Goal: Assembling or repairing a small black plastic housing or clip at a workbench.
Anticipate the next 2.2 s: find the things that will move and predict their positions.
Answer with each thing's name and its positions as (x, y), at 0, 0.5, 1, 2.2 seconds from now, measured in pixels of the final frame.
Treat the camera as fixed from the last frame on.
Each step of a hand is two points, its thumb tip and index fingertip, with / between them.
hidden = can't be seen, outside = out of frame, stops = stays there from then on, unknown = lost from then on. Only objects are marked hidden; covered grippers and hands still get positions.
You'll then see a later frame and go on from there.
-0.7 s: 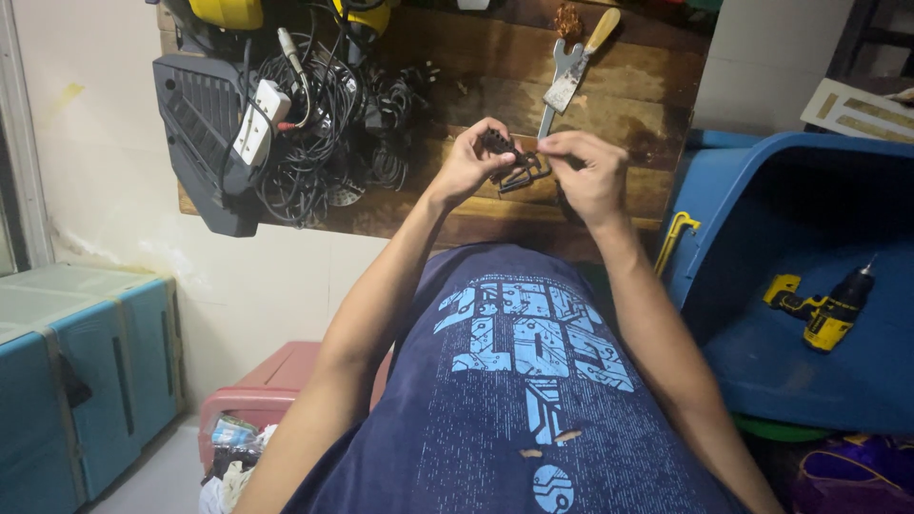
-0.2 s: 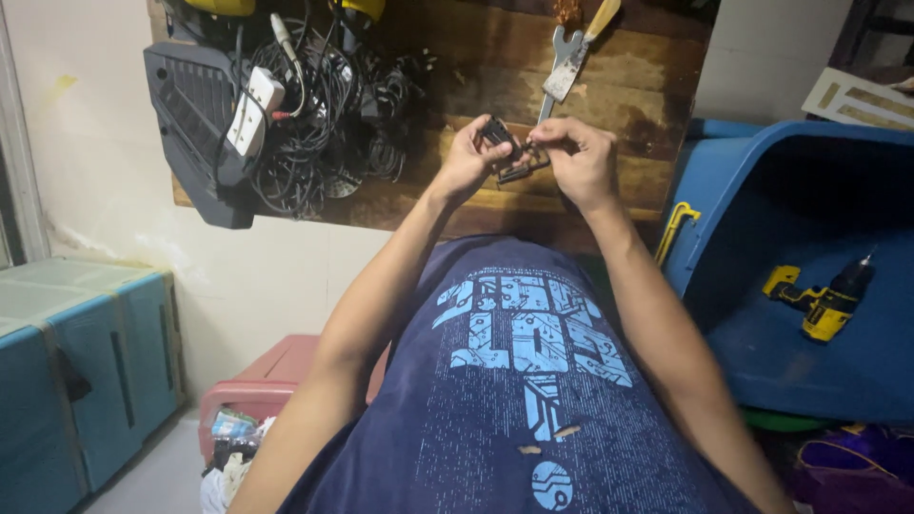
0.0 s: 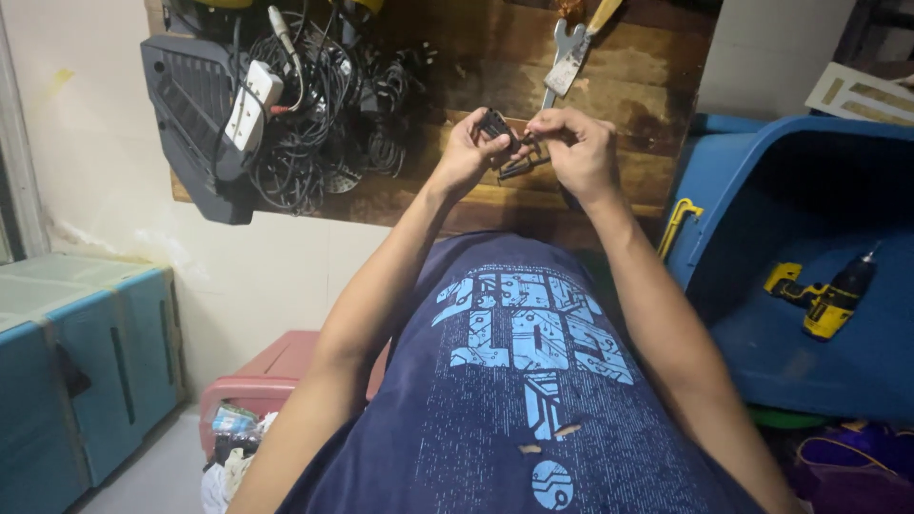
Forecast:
black plastic hex key holder: (494, 127) (499, 121) (496, 148) (449, 147)
left hand: (509, 135)/(504, 127) (516, 136)/(510, 122) (507, 152)/(490, 142) (458, 149)/(448, 147)
right hand: (543, 128)/(541, 128) (548, 125)/(547, 121) (567, 135)/(563, 124) (551, 159)/(540, 130)

